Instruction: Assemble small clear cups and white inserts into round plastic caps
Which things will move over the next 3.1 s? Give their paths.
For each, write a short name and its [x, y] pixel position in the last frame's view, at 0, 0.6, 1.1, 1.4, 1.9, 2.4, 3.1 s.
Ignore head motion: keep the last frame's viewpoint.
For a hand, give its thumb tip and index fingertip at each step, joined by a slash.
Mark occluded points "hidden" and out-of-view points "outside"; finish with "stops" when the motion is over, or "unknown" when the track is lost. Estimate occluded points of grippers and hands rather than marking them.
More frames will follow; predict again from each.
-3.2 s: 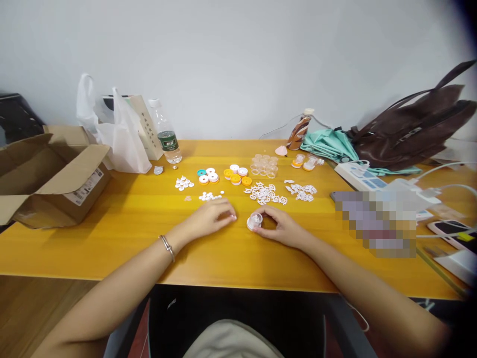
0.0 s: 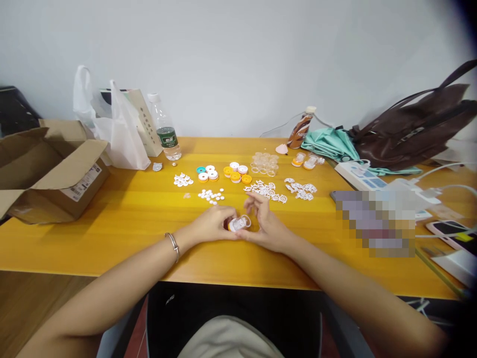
small clear cup: [244, 222] [245, 219] [251, 218] [291, 180] [284, 166] hidden hidden
left hand: [243, 236]/[232, 227] [244, 235]/[231, 226] [244, 236]/[236, 229] [244, 234]/[243, 223] [243, 237]/[245, 224] [242, 238]/[246, 221] [244, 236]/[239, 230]
right hand: [238, 230]/[243, 200] [236, 230]/[239, 215] [243, 227]/[241, 218] [282, 178]/[291, 170] [277, 172]/[282, 167] [283, 170]/[284, 160] [239, 228]/[239, 226]

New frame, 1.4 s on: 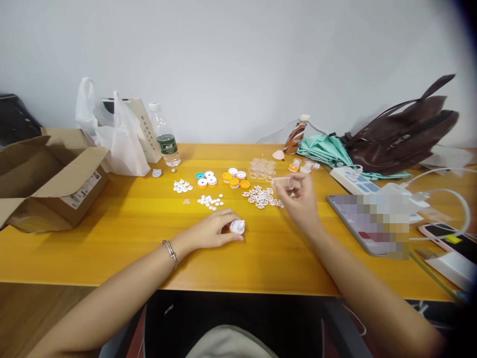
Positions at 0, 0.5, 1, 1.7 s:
small clear cup: [289, 186] [282, 171] hidden hidden
right hand: [280, 184]/[288, 176] [276, 177]/[280, 173] [281, 175]/[282, 166] [239, 233]/[239, 231]

